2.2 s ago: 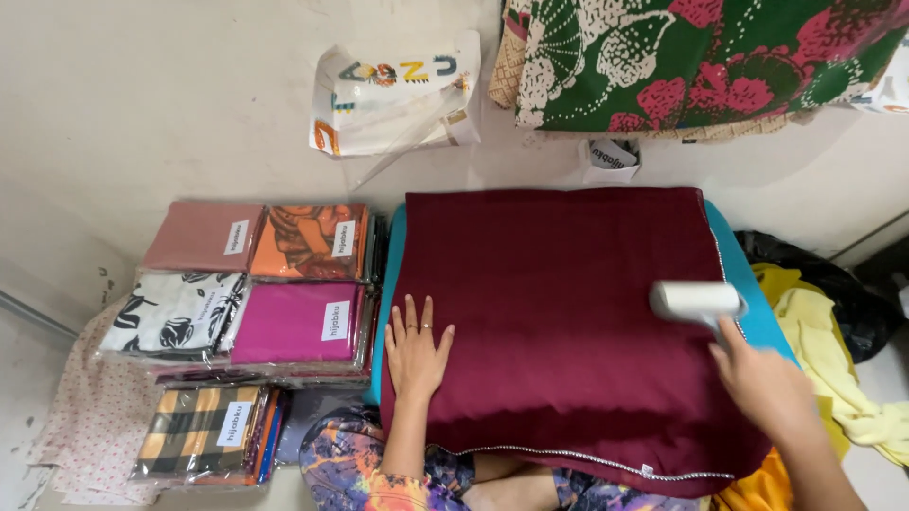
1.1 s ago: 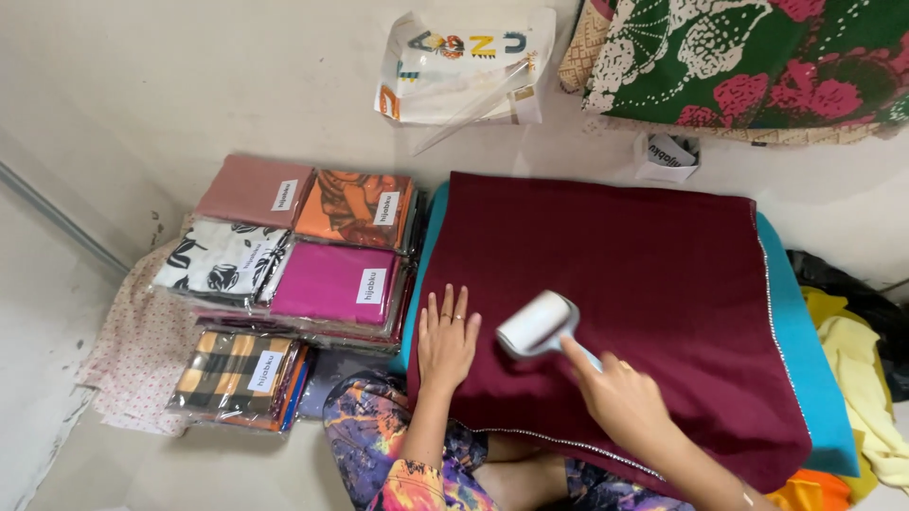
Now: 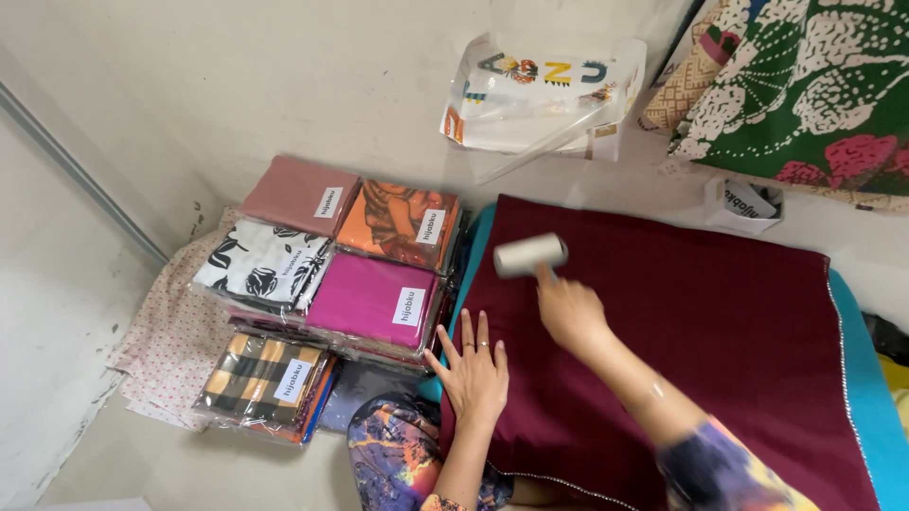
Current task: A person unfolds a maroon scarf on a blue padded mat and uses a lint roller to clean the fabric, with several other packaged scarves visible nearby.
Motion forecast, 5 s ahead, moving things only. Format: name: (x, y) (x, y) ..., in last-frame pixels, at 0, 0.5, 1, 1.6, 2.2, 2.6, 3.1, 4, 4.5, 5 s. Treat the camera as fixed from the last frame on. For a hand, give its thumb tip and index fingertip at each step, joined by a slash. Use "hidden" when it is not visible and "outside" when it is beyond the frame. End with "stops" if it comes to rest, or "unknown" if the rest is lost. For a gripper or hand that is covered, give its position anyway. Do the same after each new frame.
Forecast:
maroon scarf with rhinestone trim: (653, 366) (653, 366) (653, 366) (653, 366) (653, 366) (653, 366) (661, 377) (656, 399) (674, 429) (672, 396)
white lint roller with grey handle: (533, 261) (558, 266) (644, 286) (713, 278) (791, 262) (806, 341) (538, 368) (628, 424) (487, 339) (589, 404)
left hand: (498, 345)/(481, 313) (506, 343)/(479, 310) (503, 344)/(477, 312) (501, 345)/(477, 313) (501, 344)/(474, 312) (466, 354)/(454, 331) (449, 425)/(438, 417) (448, 463)/(446, 448) (434, 474)/(426, 447) (514, 373)/(493, 339)
right hand: (545, 288)/(544, 271) (570, 300)/(572, 270) (648, 325)/(655, 299) (713, 315)/(722, 297) (788, 296)/(802, 278) (826, 387)/(831, 358) (590, 405)/(567, 369) (695, 471)/(660, 424) (530, 373)/(511, 338) (622, 462)/(608, 421)

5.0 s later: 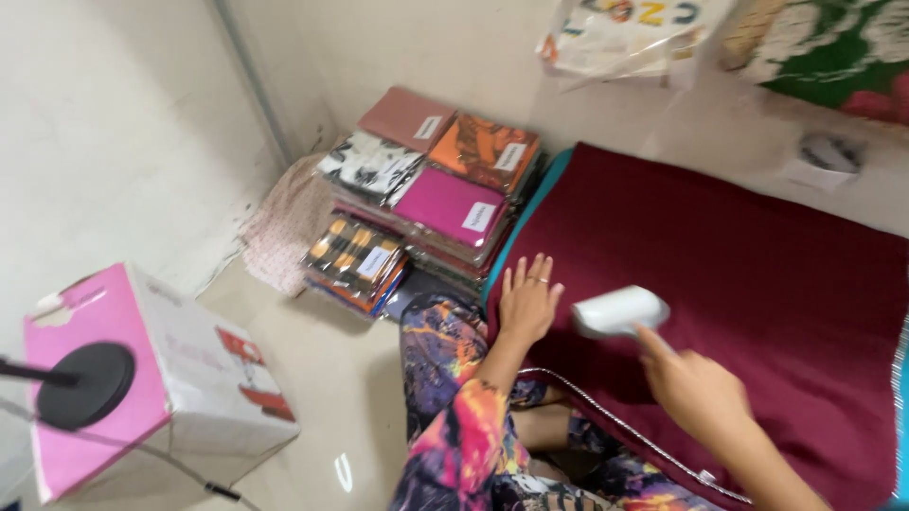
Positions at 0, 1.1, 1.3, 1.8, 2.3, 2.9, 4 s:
maroon scarf with rhinestone trim: (710, 319) (710, 319) (710, 319) (710, 319) (710, 319) (707, 303) (684, 318)
white lint roller with grey handle: (625, 317) (690, 263) (781, 207) outside outside outside outside
left hand: (562, 287)/(549, 258) (559, 270)/(545, 239) (559, 271)/(545, 239) (552, 275)/(540, 243) (552, 278)/(539, 246) (497, 299)/(483, 283) (492, 364)/(469, 324)
right hand: (644, 361)/(639, 331) (682, 337)/(696, 304) (758, 275)/(769, 263) outside outside outside outside

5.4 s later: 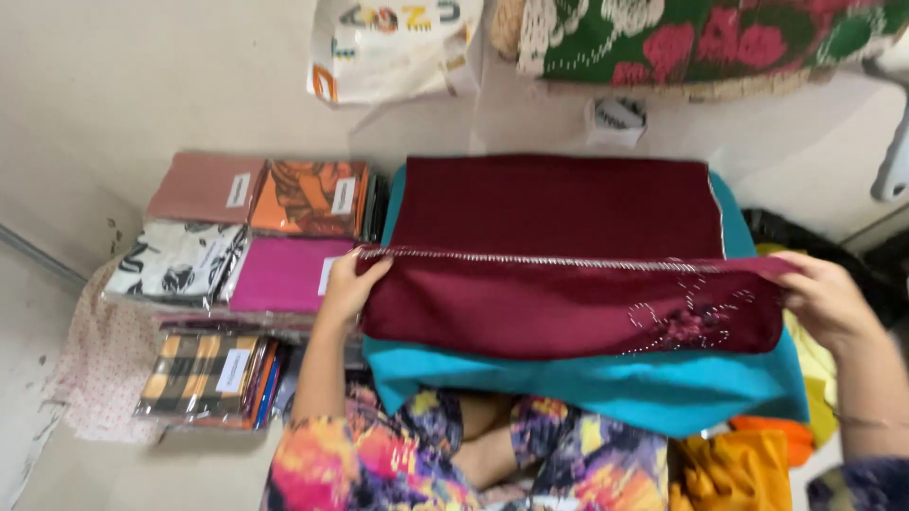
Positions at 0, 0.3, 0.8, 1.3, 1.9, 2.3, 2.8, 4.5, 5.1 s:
maroon scarf with rhinestone trim: (565, 263) (563, 249) (564, 244) (566, 240) (564, 267) (564, 267) (564, 271) (557, 268) (557, 268)
white lint roller with grey handle: (895, 121) (895, 121) (895, 121) (895, 121) (895, 121) (895, 121) (895, 121) (812, 87) (411, 201)
left hand: (389, 263)/(389, 258) (408, 235)/(409, 233) (406, 275)/(383, 274) (382, 292)/(375, 275) (395, 342)/(376, 328) (410, 290)/(384, 270) (419, 268)/(406, 258) (436, 252)/(420, 231) (422, 249)/(399, 222)
right hand: (763, 280)/(756, 262) (706, 250)/(701, 244) (725, 275)/(744, 248) (752, 284)/(763, 261) (723, 322)/(752, 284) (697, 285)/(729, 247) (690, 274)/(710, 269) (837, 250)/(841, 243) (461, 253)/(453, 218)

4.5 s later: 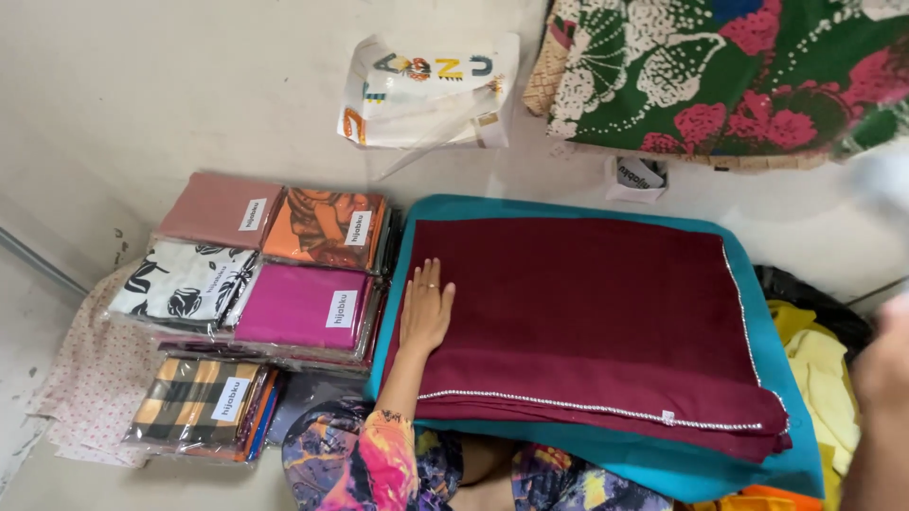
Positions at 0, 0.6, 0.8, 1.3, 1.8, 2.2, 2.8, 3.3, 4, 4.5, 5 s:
white lint roller with grey handle: (883, 192) (439, 241) (435, 239) (553, 216) (706, 219) (755, 266) (741, 207) (642, 199) (733, 213) (669, 252) (557, 219)
left hand: (452, 284)/(436, 260) (438, 280)/(416, 251) (439, 278)/(419, 250) (473, 292)/(454, 265) (469, 291)/(451, 265) (467, 291)/(449, 262) (468, 291)/(450, 265) (469, 292)/(451, 265) (469, 291)/(451, 266) (466, 290)/(449, 262) (456, 281)/(440, 259)
right hand: (859, 314)/(863, 307) (477, 286)/(471, 251) (474, 285)/(474, 254) (582, 267)/(590, 246) (693, 277)/(705, 259) (707, 354)/(720, 328) (698, 278)/(706, 266) (624, 267)/(628, 241) (704, 279)/(716, 265) (657, 342)/(662, 315) (569, 276)/(573, 259)

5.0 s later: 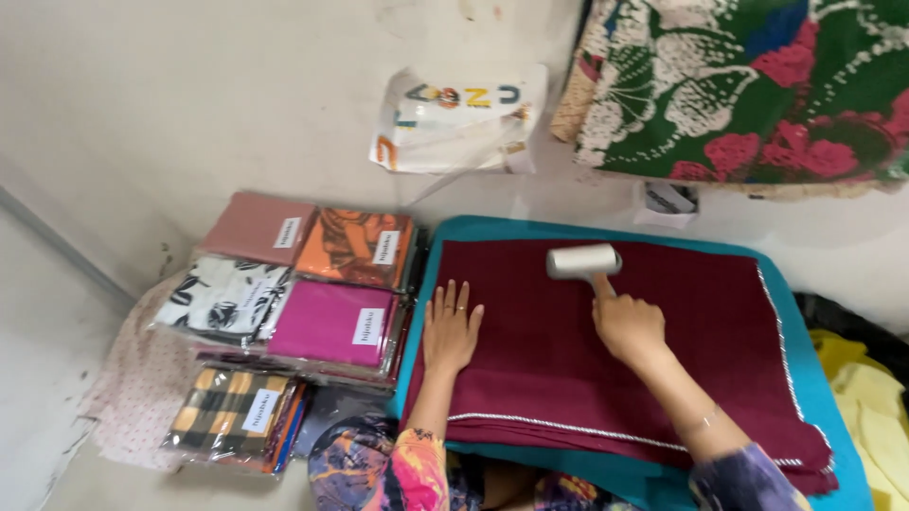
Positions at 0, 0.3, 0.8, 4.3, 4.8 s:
white lint roller with grey handle: (587, 265) (504, 314) (493, 294) hidden hidden
left hand: (481, 309)/(465, 286) (463, 304)/(452, 274) (455, 298)/(444, 273) (483, 307)/(463, 282) (484, 303)/(467, 277)
right hand: (595, 308)/(599, 290) (526, 363)/(519, 326) (508, 327)/(509, 311) unknown

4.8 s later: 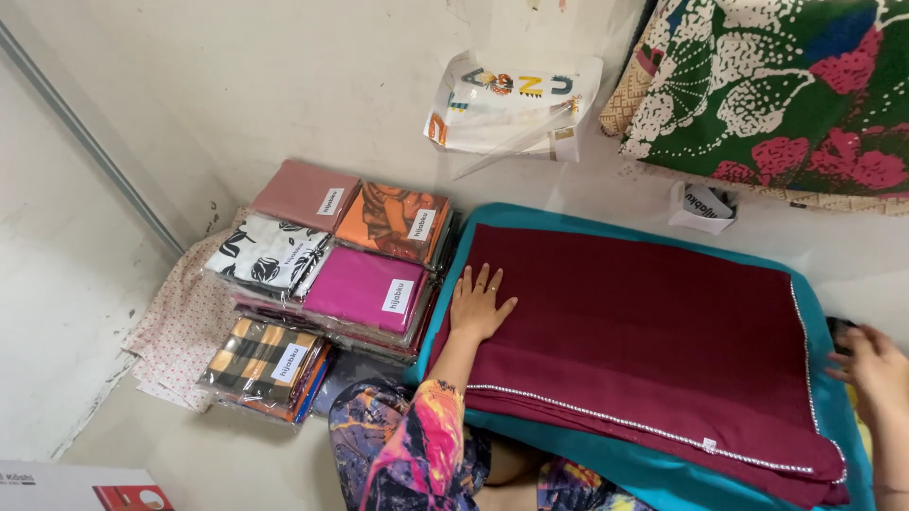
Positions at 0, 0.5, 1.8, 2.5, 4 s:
maroon scarf with rhinestone trim: (636, 348) (644, 357) (628, 403) (629, 407) (629, 431)
left hand: (514, 297)/(499, 269) (492, 262)/(495, 239) (445, 325)/(455, 321) (452, 353)/(454, 341) (460, 383)/(461, 376)
right hand: (854, 328)/(855, 321) (784, 305)/(816, 302) (805, 392)/(800, 383) (818, 417)/(811, 393) (671, 450)/(662, 419)

